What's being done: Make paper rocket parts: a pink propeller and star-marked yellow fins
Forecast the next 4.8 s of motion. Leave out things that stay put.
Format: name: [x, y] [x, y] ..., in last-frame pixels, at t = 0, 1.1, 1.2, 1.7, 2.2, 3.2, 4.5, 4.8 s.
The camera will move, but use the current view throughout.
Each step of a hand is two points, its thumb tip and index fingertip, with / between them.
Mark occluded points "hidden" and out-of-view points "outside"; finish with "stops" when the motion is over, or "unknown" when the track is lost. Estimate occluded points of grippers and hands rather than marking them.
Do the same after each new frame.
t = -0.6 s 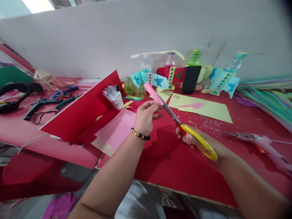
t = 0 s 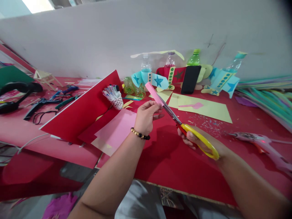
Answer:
pink paper propeller: [154, 94] [159, 92] [159, 92] [163, 92] [163, 92] [167, 94] [158, 94] [156, 94]

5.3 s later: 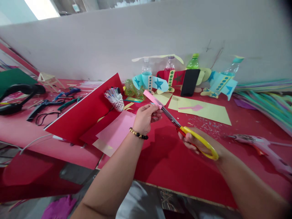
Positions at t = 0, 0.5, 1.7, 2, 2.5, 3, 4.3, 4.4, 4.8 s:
pink paper propeller: [153, 99] [152, 100] [154, 101] [156, 102] [156, 102] [157, 103] [156, 104] [156, 105] [160, 106]

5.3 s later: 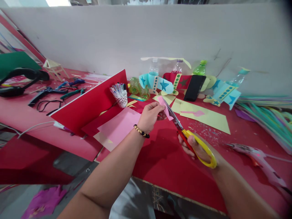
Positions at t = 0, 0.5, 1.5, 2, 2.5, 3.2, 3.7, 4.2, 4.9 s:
scissors with yellow and red handles: [185, 133] [184, 133] [187, 133] [187, 134] [186, 134] [180, 137] [184, 136] stops
pink paper propeller: [165, 106] [164, 107] [165, 111] [159, 111] [157, 111] [164, 113] [183, 130] [190, 128] [192, 124]
left hand: [166, 106]/[163, 111] [165, 106]/[163, 110] [166, 107]/[163, 111] [163, 107]/[162, 110] [162, 107]/[162, 109] [170, 112]/[171, 110] [185, 136]/[189, 123] [190, 134]/[185, 132] [184, 122]/[180, 124]
right hand: [189, 137]/[182, 144] [188, 138]/[183, 145] [192, 138]/[185, 144] [193, 139]/[188, 145] [192, 139]/[186, 146] [181, 139]/[186, 138] [186, 130]/[183, 129] [196, 123]/[196, 127] [202, 123]/[203, 128]

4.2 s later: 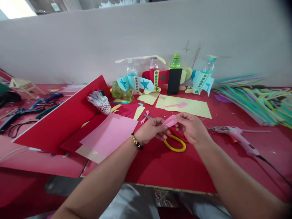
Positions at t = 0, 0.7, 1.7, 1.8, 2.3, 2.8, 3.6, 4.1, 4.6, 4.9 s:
pink paper propeller: [170, 122] [171, 118] [160, 111] [159, 111] [159, 111] [160, 111] [167, 122] [166, 122] [157, 114] [158, 115]
left hand: [171, 127]/[168, 127] [164, 117]/[162, 120] [149, 109]/[148, 110] [149, 109]/[148, 110] [148, 108]/[146, 110] [148, 108]/[145, 110] [166, 117]/[161, 119] [167, 119]/[164, 122] [159, 112]/[155, 115] [159, 113]/[156, 116]
right hand: [174, 116]/[176, 120] [178, 115]/[181, 120] [179, 113]/[183, 115] [178, 114]/[183, 116] [177, 115]/[181, 112] [180, 111]/[180, 111] [167, 123]/[168, 126] [168, 125]/[169, 129] [174, 116]/[176, 120] [177, 111]/[175, 118]

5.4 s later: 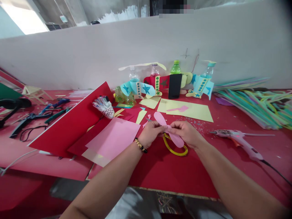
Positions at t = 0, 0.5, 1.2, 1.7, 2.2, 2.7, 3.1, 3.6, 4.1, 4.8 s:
scissors with yellow and red handles: [167, 137] [167, 137] [167, 137] [167, 137] [167, 137] [167, 137] [167, 135] [164, 133] [164, 131] [165, 129]
pink paper propeller: [168, 129] [167, 131] [167, 128] [164, 126] [159, 121] [156, 118] [155, 117] [147, 116] [145, 124] [150, 117]
left hand: [171, 127]/[167, 129] [156, 115]/[152, 119] [171, 126]/[165, 129] [166, 121]/[160, 127] [160, 117]/[155, 122] [157, 115]/[153, 121] [155, 114]/[152, 120] [149, 113]/[144, 116] [148, 120]/[145, 119] [152, 123]/[156, 119]
right hand: [166, 130]/[169, 133] [167, 133]/[170, 134] [167, 130]/[169, 132] [167, 134]/[171, 136] [168, 135]/[171, 136] [169, 133]/[172, 136] [168, 138]/[171, 135] [167, 141]/[168, 134] [167, 138]/[170, 133] [167, 134]/[170, 131]

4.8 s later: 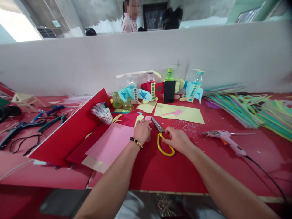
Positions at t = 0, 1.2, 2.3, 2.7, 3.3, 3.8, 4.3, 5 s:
small pink paper piece: [177, 113] [177, 113] [177, 113] [180, 112] [186, 112] [189, 163] [186, 162] [186, 162]
left hand: [149, 128]/[153, 123] [141, 118]/[141, 114] unknown
right hand: [164, 138]/[167, 134] [179, 145]/[177, 138] [189, 158]/[185, 153] [190, 158]/[186, 153] [192, 157]/[187, 152] [197, 160]/[193, 154] [200, 159]/[198, 154] [204, 158]/[203, 165]

